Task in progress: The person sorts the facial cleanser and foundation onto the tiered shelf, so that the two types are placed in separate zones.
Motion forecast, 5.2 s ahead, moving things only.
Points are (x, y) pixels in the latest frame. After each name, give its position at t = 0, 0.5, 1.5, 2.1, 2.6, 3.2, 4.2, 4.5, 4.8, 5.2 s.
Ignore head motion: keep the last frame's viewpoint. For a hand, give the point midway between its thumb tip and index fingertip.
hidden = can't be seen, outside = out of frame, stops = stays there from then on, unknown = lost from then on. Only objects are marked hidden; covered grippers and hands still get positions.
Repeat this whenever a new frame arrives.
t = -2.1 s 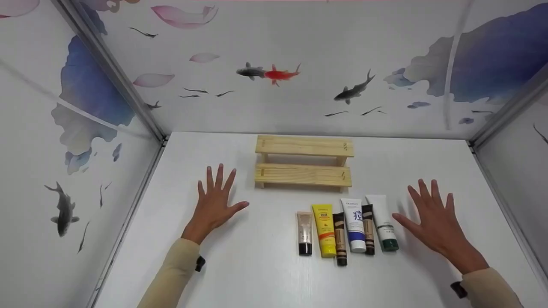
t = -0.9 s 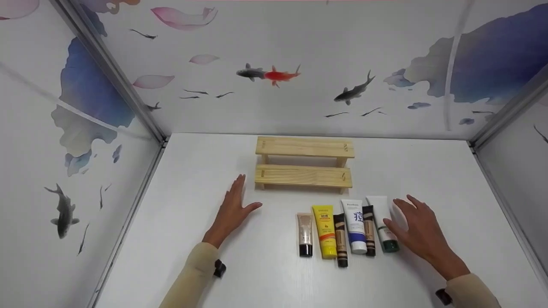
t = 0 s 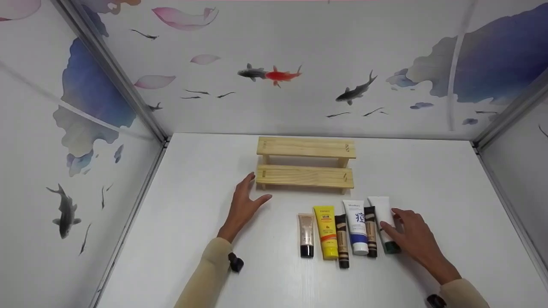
white cleanser tube with dark green cap: (384, 222) (384, 222) (384, 222) (384, 222) (384, 223) (385, 220) (390, 190) (385, 183) (379, 173) (375, 164)
left hand: (266, 184) (266, 186) (270, 176) stops
right hand: (388, 217) (388, 217) (387, 218) (388, 220) (386, 223) (390, 221) (392, 194) (386, 186) (381, 178) (376, 169)

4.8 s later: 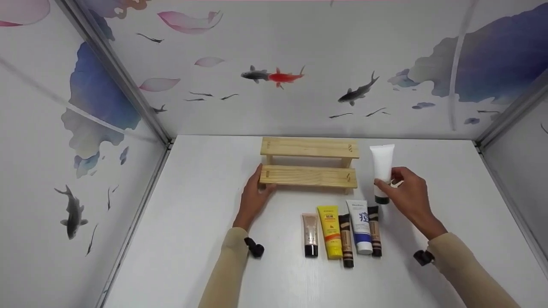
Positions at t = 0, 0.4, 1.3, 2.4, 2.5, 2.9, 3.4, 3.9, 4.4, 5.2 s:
white cleanser tube with dark green cap: (382, 173) (378, 163) (358, 148) (338, 138) (336, 138) (329, 136) (315, 133) (303, 132) (294, 129) (282, 128)
right hand: (384, 177) (380, 169) (360, 154) (340, 144) (339, 144) (331, 142) (318, 138) (307, 138) (297, 134) (286, 132)

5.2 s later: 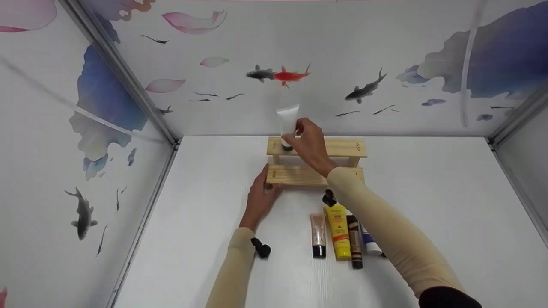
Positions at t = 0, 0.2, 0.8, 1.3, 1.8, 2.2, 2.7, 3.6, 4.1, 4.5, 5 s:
right hand: (292, 132) (290, 131) (290, 132) (293, 134) (306, 140) (322, 148) (338, 158) (373, 175) (385, 193) (385, 205) (387, 212)

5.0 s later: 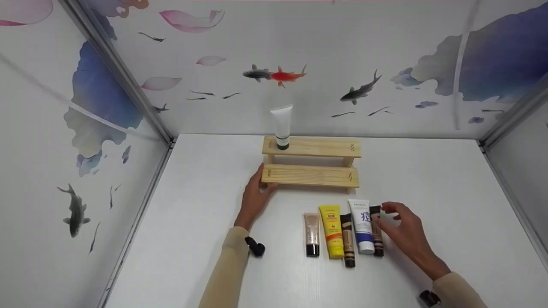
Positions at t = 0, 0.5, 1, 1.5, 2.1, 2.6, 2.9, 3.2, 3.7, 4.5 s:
slim tan and black foundation tube: (377, 231) (377, 231) (377, 231) (377, 231) (377, 231) (378, 230) (379, 230) (379, 230) (379, 226) (386, 222)
right hand: (380, 212) (380, 217) (379, 219) (378, 220) (378, 222) (378, 222) (379, 222) (379, 222) (378, 223) (386, 219)

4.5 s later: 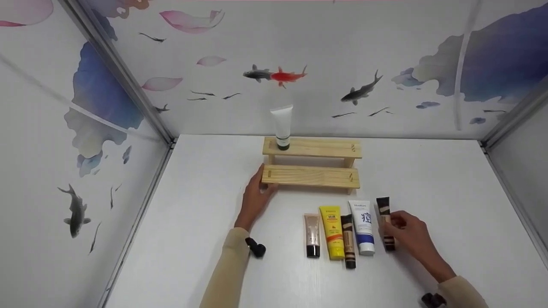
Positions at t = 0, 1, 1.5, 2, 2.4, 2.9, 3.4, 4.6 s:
slim tan and black foundation tube: (386, 223) (389, 196) (379, 186) (368, 179) (359, 177) (344, 174) (325, 172) (296, 167)
right hand: (387, 220) (390, 195) (381, 186) (369, 181) (360, 178) (345, 176) (327, 174) (298, 168)

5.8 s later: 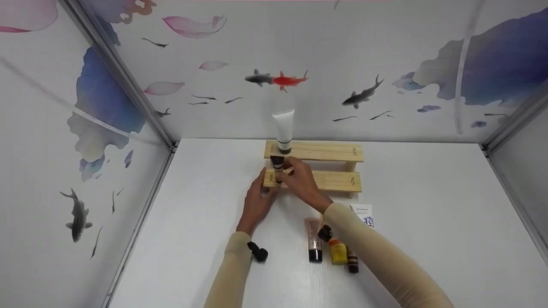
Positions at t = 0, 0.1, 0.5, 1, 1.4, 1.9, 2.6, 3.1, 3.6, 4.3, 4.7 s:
right hand: (281, 170) (281, 170) (281, 169) (301, 176) (317, 183) (337, 193) (367, 204) (382, 213) (377, 222) (373, 225) (369, 223)

